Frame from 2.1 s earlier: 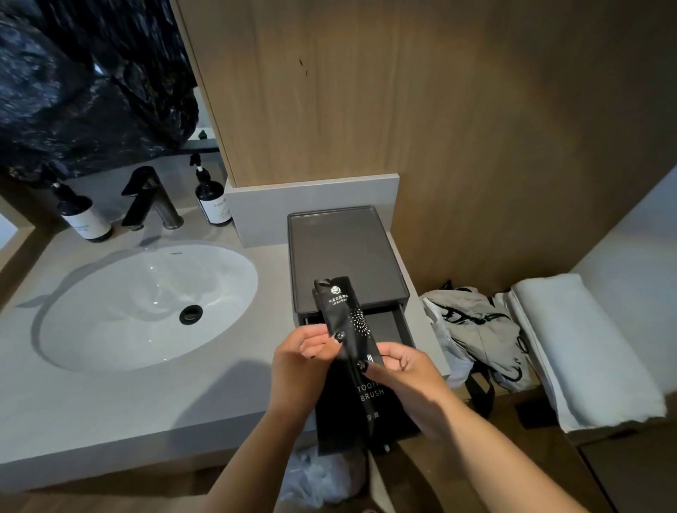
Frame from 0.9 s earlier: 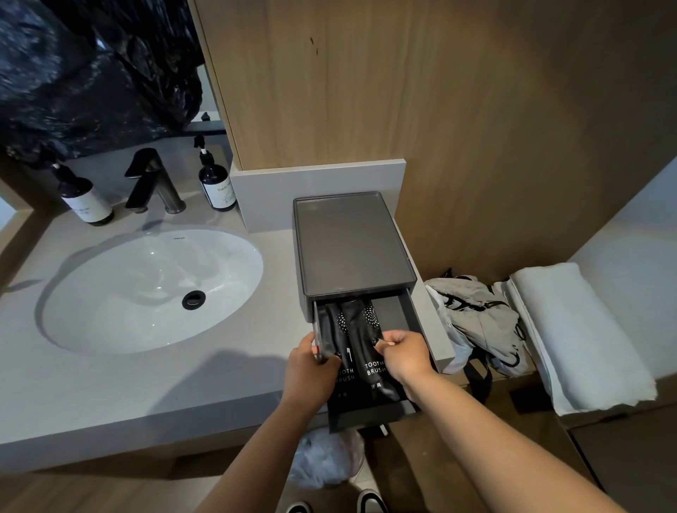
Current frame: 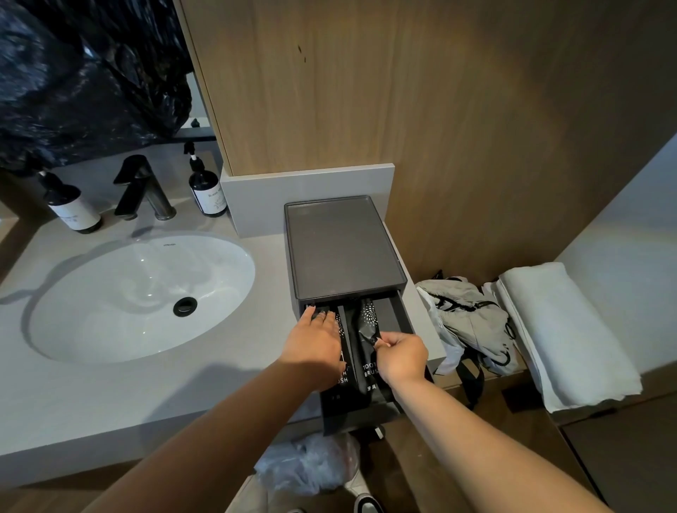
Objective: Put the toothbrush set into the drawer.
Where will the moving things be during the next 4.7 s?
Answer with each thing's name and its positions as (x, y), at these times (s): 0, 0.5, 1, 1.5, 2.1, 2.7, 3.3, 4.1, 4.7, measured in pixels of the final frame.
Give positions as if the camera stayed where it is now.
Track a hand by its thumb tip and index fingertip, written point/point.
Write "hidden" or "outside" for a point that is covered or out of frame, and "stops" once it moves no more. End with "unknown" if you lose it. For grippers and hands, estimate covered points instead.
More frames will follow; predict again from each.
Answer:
black toothbrush packet: (343, 354) (342, 359) (337, 339) (340, 330) (340, 329) (342, 329) (343, 337) (338, 348) (334, 349)
left hand: (347, 355)/(338, 312) (348, 356)/(341, 311) (361, 362)/(349, 310) (364, 370)/(349, 309) (361, 372)/(354, 310) (364, 372)/(353, 307) (358, 362)/(353, 308) (321, 360)/(307, 326) (317, 350)/(302, 333)
right hand: (382, 342)/(374, 336) (376, 342)/(365, 341) (372, 349)/(373, 340) (381, 351)/(376, 352) (391, 381)/(381, 353) (376, 377)/(383, 331) (367, 380)/(361, 322) (378, 359)/(352, 299) (370, 378)/(349, 305)

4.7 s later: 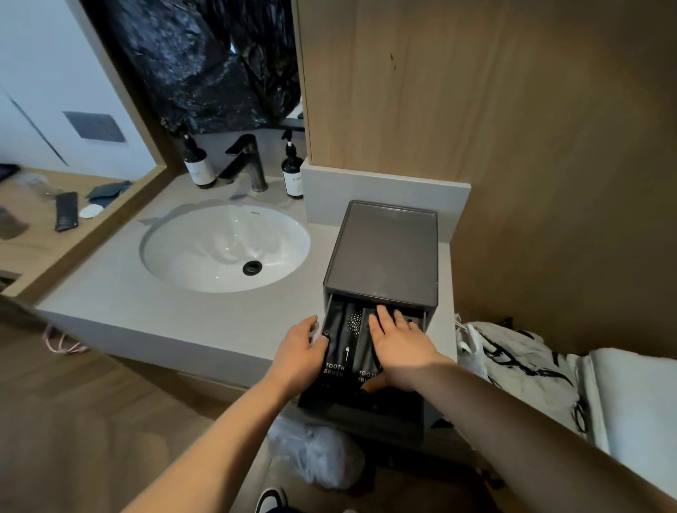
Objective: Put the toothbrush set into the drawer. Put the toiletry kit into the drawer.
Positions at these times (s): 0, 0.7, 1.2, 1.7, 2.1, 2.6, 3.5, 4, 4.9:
long teal comb packet: hidden hidden (118, 216) (118, 216) (118, 216) (118, 216) (118, 216) (108, 222) (41, 189)
black toothbrush packet: (67, 210) (67, 210) (67, 210) (67, 210) (67, 210) (67, 210) (67, 210) (57, 206) (40, 196)
long teal packet with gold text: hidden hidden (119, 204) (119, 204) (119, 204) (119, 204) (119, 204) (100, 206) (5, 173)
left hand: (324, 336)/(319, 318) (205, 298)/(202, 270) (22, 286)/(31, 263) outside outside/(5, 206) (29, 201)/(41, 198) (44, 210)/(51, 206) (34, 203)/(44, 200) (40, 182)/(52, 179)
right hand: (364, 384)/(371, 309) (231, 307)/(254, 268) (69, 294)/(109, 260) (10, 256)/(45, 238) (20, 206)/(40, 195) (47, 199)/(58, 193) (113, 219)/(129, 212) (100, 225)/(111, 222) (32, 204)/(30, 203)

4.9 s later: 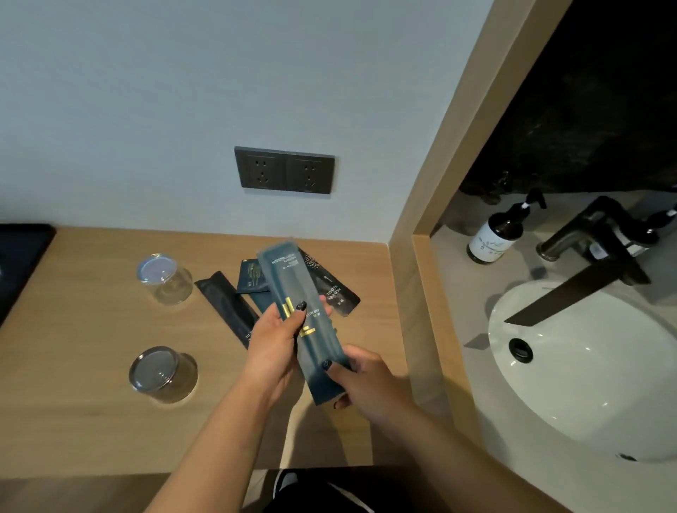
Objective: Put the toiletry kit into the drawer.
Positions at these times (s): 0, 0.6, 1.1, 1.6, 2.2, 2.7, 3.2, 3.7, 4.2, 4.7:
long teal comb packet: (303, 320) (178, 323) (162, 312) (165, 303) (294, 466) hidden hidden hidden outside hidden
small teal shower cap packet: (252, 276) (263, 275) (265, 273) (282, 229) (350, 284) outside hidden outside outside outside
left hand: (305, 310)/(312, 298) (180, 307)/(189, 293) (171, 304)/(180, 286) (171, 284)/(117, 247) (293, 276)/(335, 290) unknown
right hand: (328, 363)/(320, 361) (271, 292)/(272, 279) (278, 278)/(268, 261) (285, 231)/(275, 222) (379, 312)/(367, 300) outside unknown

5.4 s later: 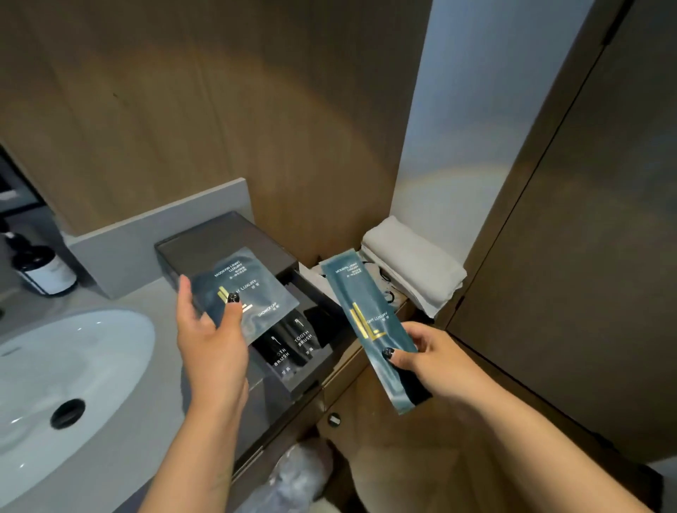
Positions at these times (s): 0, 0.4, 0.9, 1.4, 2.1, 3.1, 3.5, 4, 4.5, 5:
long teal comb packet: (373, 330) (306, 283) (284, 266) (286, 249) (326, 238) stops
small teal shower cap packet: (243, 295) (231, 304) (246, 300) (239, 313) (277, 315) (284, 297) (285, 297) (287, 296) (286, 295) (293, 291)
left hand: (235, 300)/(186, 274) (225, 299)/(219, 296) (240, 300)/(238, 296) (235, 313)/(227, 310) (277, 329)/(273, 315) (285, 300)/(279, 303) (284, 297)/(264, 303) (291, 312)/(270, 294) (295, 302)/(288, 286) (299, 300)/(285, 289)
right hand: (389, 354)/(378, 340) (336, 327)/(328, 315) (315, 312)/(307, 283) (305, 321)/(286, 289) (308, 316)/(292, 293) (343, 305)/(325, 299) (339, 309)/(323, 302) (336, 310)/(321, 304) (334, 309)/(321, 301) (333, 300)/(320, 295)

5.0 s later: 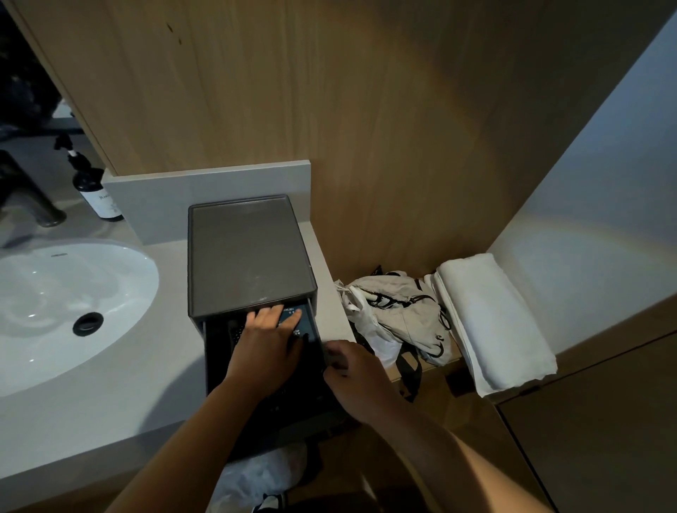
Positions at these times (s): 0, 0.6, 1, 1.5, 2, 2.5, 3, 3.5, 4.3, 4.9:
small teal shower cap packet: (297, 323) (276, 331) (276, 331) (276, 331) (276, 331) hidden hidden hidden hidden hidden
left hand: (296, 339)/(291, 315) (231, 366)/(194, 317) (103, 426)/(60, 362) outside outside outside outside outside outside outside
right hand: (326, 366)/(320, 348) (283, 365)/(284, 298) (204, 408)/(211, 312) outside outside outside outside outside outside outside

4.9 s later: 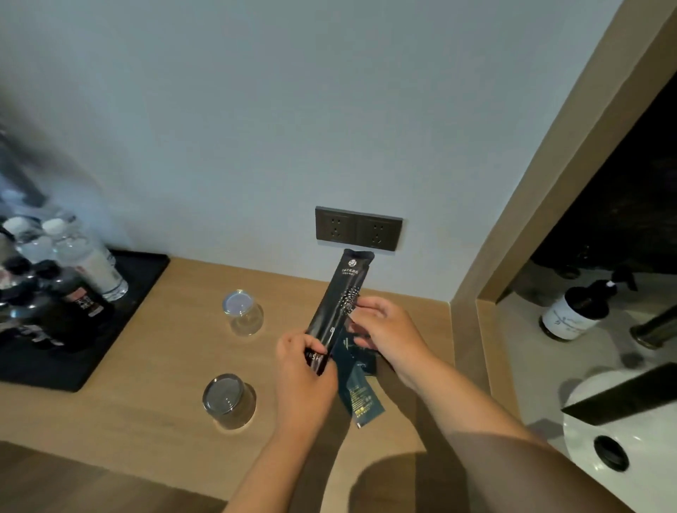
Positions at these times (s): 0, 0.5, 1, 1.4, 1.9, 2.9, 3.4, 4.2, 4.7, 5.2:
black toothbrush packet: (337, 309) (351, 303) (308, 287) (288, 284) (280, 281) (354, 345) outside hidden hidden hidden
black toothbrush packet: (381, 334) (381, 334) (371, 325) (371, 324) (396, 313) (448, 364) hidden hidden hidden hidden
left hand: (326, 363)/(324, 352) (350, 327)/(338, 302) (318, 316)/(315, 299) (299, 315)/(297, 295) (298, 320)/(294, 293) (357, 375)/(368, 352) unknown
right hand: (350, 312)/(349, 302) (361, 283)/(359, 274) (386, 338)/(392, 324) (387, 351)/(394, 338) (403, 351)/(403, 349) (441, 450)/(425, 426) unknown

